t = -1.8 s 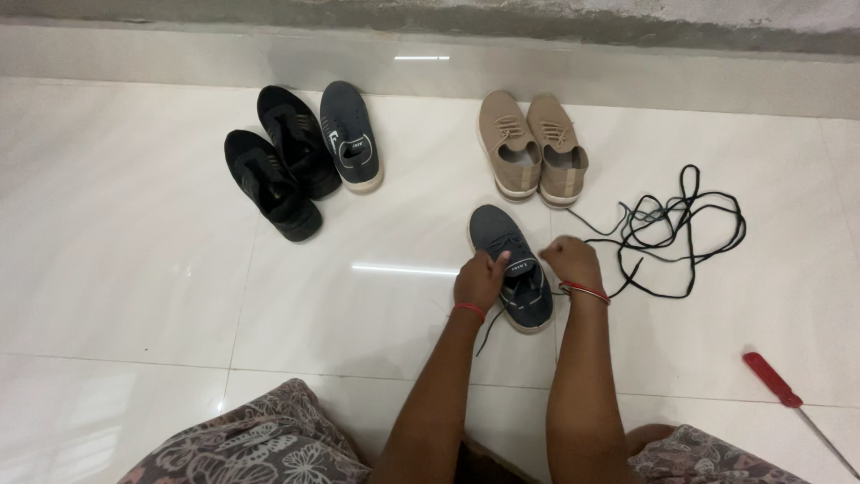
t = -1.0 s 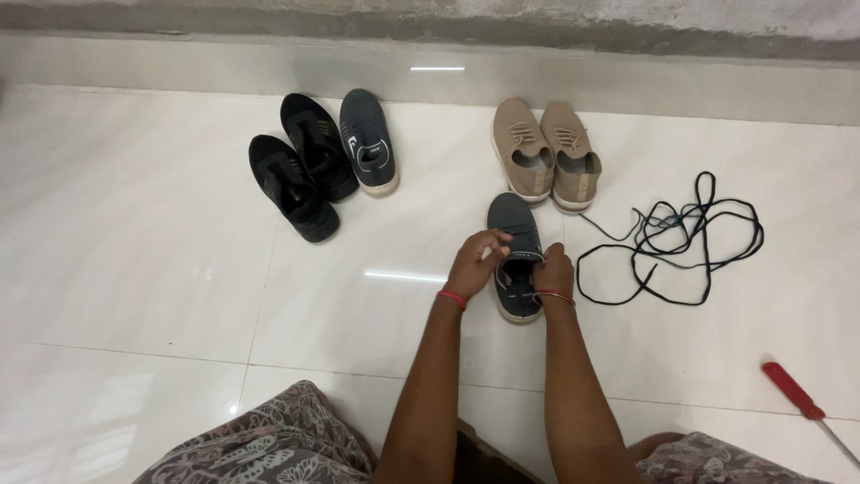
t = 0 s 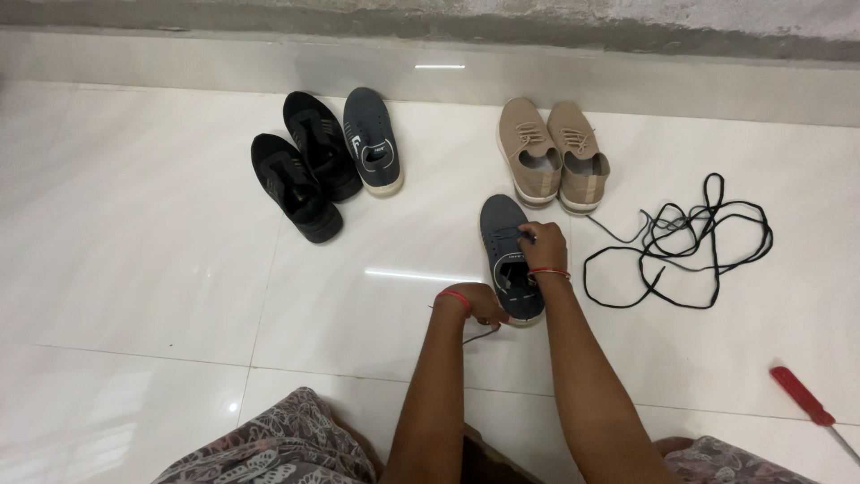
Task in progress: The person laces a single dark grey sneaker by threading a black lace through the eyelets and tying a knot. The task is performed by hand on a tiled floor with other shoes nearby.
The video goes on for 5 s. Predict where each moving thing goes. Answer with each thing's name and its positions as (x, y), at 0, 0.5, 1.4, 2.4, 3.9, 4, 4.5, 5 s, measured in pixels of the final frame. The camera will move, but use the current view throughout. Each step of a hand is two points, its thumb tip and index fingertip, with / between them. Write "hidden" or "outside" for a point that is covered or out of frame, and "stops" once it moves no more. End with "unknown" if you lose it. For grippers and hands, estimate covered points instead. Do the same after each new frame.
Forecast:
dark shoelace: (509, 242) (511, 241) (519, 243) (529, 263) (558, 258) (553, 253) (552, 241) (536, 229)
left hand: (511, 324)/(493, 328) (508, 243)/(509, 234) (514, 235)/(515, 236) (509, 262)/(474, 248) (554, 276)/(554, 271) (549, 263)/(546, 266) (546, 234)/(552, 232) (521, 219)/(516, 217)
right hand: (520, 240)/(522, 226) (520, 240)/(522, 235) (528, 236)/(529, 231) (590, 229)/(597, 244) (574, 225)/(573, 195) (585, 225)/(589, 195) (561, 220)/(565, 195) (563, 232)/(560, 230)

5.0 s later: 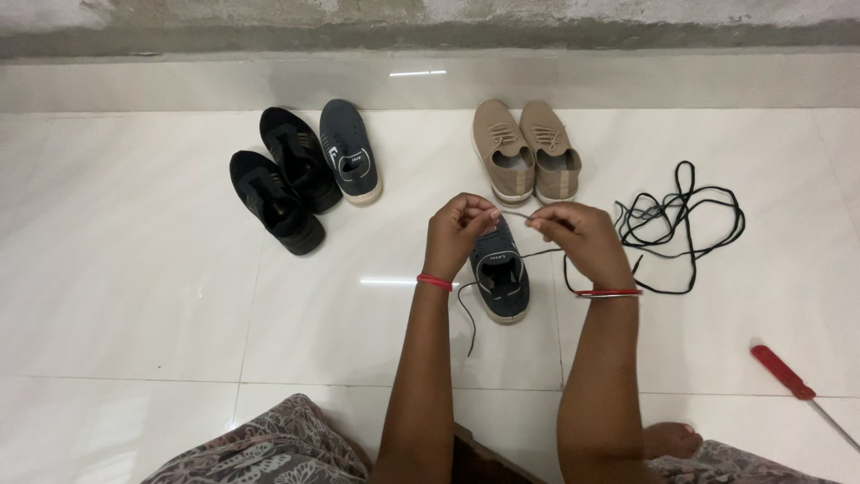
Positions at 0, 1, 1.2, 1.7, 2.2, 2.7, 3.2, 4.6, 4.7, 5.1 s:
dark grey sneaker: (496, 259) (496, 259) (496, 259) (491, 259) (496, 255) (494, 253) (491, 253) (477, 246) (477, 246) (495, 256)
dark shoelace: (509, 223) (527, 254) (523, 258) (494, 267) (491, 250) (488, 248) (482, 239) (461, 218) (461, 211) (497, 223)
left hand: (494, 215)/(490, 213) (478, 245)/(483, 254) (471, 235)/(476, 245) (481, 271)/(465, 251) (485, 264)/(482, 262) (479, 261)/(482, 255) (472, 253)/(469, 232) (438, 177)/(436, 177) (452, 160)/(448, 158) (514, 189)/(510, 170)
right hand: (533, 224)/(531, 222) (645, 193)/(642, 194) (615, 207)/(608, 203) (517, 272)/(513, 281) (501, 267)/(499, 268) (496, 258)/(493, 254) (483, 252)/(480, 250) (470, 261)/(471, 258) (471, 250)/(467, 244) (536, 197)/(524, 175)

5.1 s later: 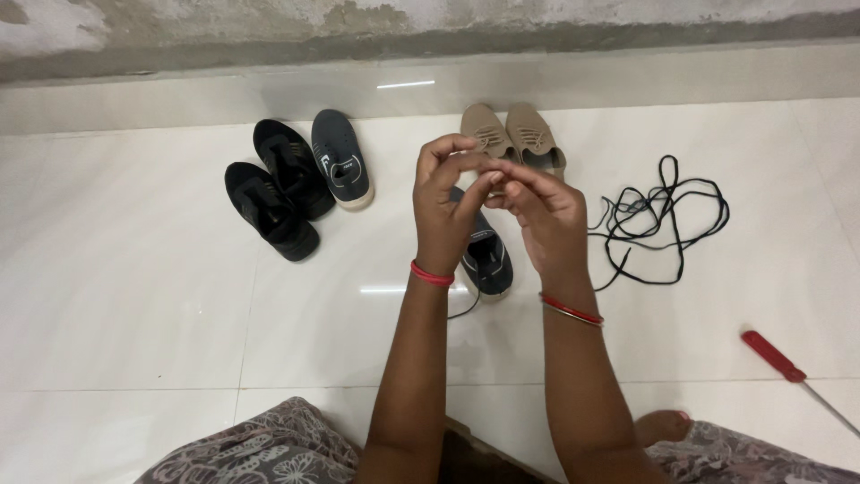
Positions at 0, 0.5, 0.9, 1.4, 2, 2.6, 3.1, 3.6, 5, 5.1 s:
dark grey sneaker: (481, 245) (469, 240) (455, 243) (469, 253) (473, 255) (474, 252) (481, 246) (471, 248) stops
dark shoelace: (481, 212) (486, 205) (496, 228) (480, 239) (481, 240) (480, 240) (487, 236) (487, 224) (466, 238) (462, 234)
left hand: (495, 179)/(490, 161) (468, 257)/(470, 255) (454, 258)/(458, 249) (476, 255)/(474, 248) (479, 254)/(475, 248) (477, 256)/(477, 249) (472, 248)/(470, 248) (481, 203)/(491, 208) (423, 244)/(420, 263) (436, 241)/(440, 251)
right hand: (516, 185)/(504, 165) (543, 189)/(547, 179) (517, 208)/(519, 195) (499, 242)/(502, 237) (496, 244)/(498, 240) (489, 245)/(496, 229) (530, 226)/(540, 218) (506, 229)/(512, 204) (532, 235)/(538, 218) (520, 234)/(526, 207)

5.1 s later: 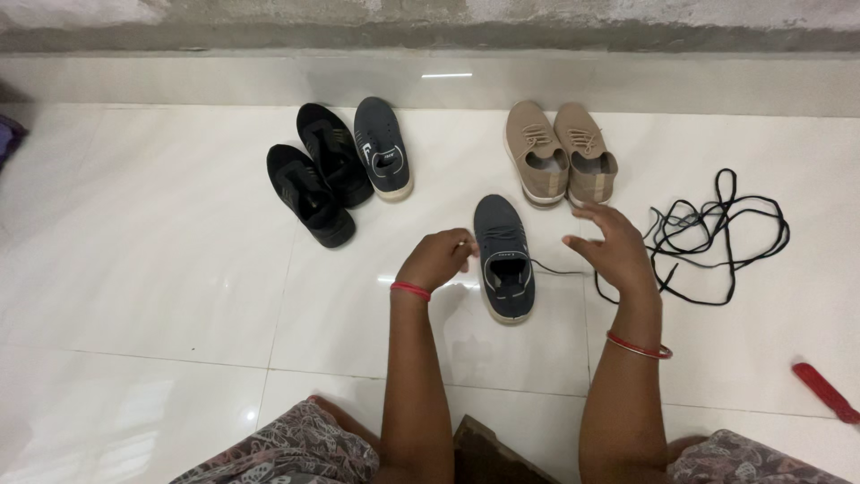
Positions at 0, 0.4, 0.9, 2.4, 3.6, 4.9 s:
dark grey sneaker: (504, 255) (504, 255) (504, 255) (502, 257) (497, 265) (481, 255)
left hand: (472, 245)/(475, 256) (479, 240)/(484, 249) (489, 229)/(477, 230) (499, 275)/(479, 240) (467, 227)/(468, 228) (483, 271)/(481, 261)
right hand: (561, 245)/(570, 216) (521, 254)/(511, 240) (511, 249)/(504, 250) (504, 251)/(502, 248) (498, 278)/(496, 281) (510, 242)/(509, 229)

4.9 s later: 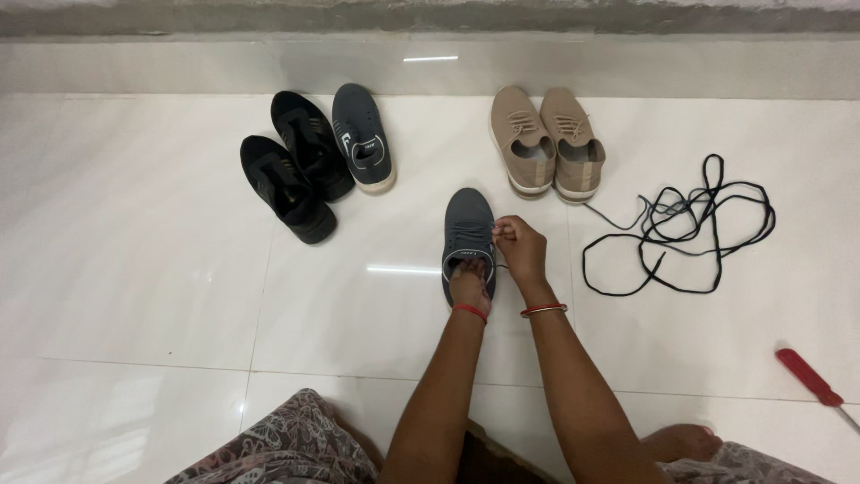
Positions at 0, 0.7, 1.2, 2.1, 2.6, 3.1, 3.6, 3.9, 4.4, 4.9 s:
dark grey sneaker: (469, 249) (468, 253) (469, 252) (470, 254) (487, 238) (487, 239) (482, 236) (482, 238) (484, 238) (488, 242)
left hand: (471, 266)/(469, 255) (476, 265)/(477, 263) (476, 267)/(479, 264) (485, 257)/(482, 249) (477, 260)/(481, 262) (485, 306)/(477, 299) (480, 272)/(461, 259) (481, 252)/(465, 245) (474, 252)/(461, 241) (478, 257)/(475, 253)
right hand: (497, 237)/(496, 223) (479, 233)/(475, 220) (480, 229)/(478, 217) (490, 275)/(495, 251) (504, 248)/(516, 246) (510, 263)/(532, 279) (525, 240)/(506, 234) (512, 230)/(507, 224) (496, 261)/(487, 265) (487, 248)/(490, 252)

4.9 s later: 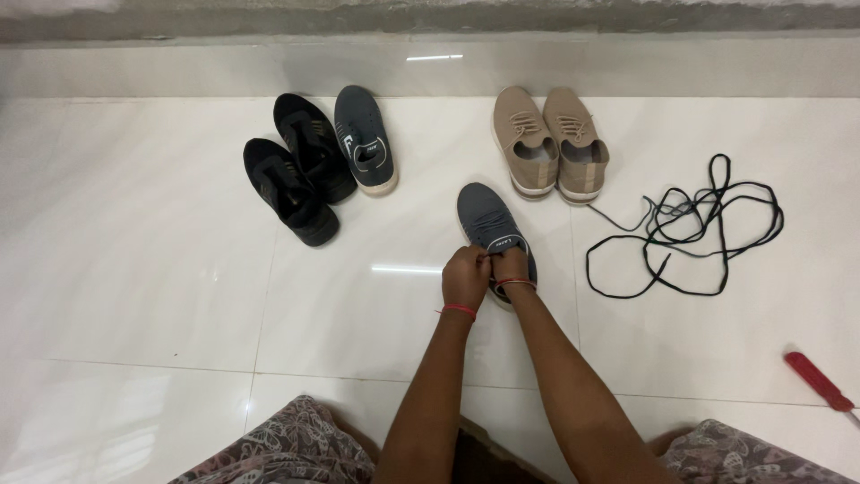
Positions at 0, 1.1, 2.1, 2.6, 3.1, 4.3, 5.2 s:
left hand: (486, 257)/(484, 253) (467, 256)/(463, 243) (480, 256)/(474, 243) (482, 256)/(473, 241) (476, 248)/(473, 243) (509, 259)/(507, 264) (464, 247)/(470, 252)
right hand: (494, 248)/(497, 253) (488, 261)/(490, 262) (494, 262)/(498, 263) (495, 254)/(495, 255) (496, 262)/(491, 257) (522, 213)/(514, 216) (545, 223)/(557, 217)

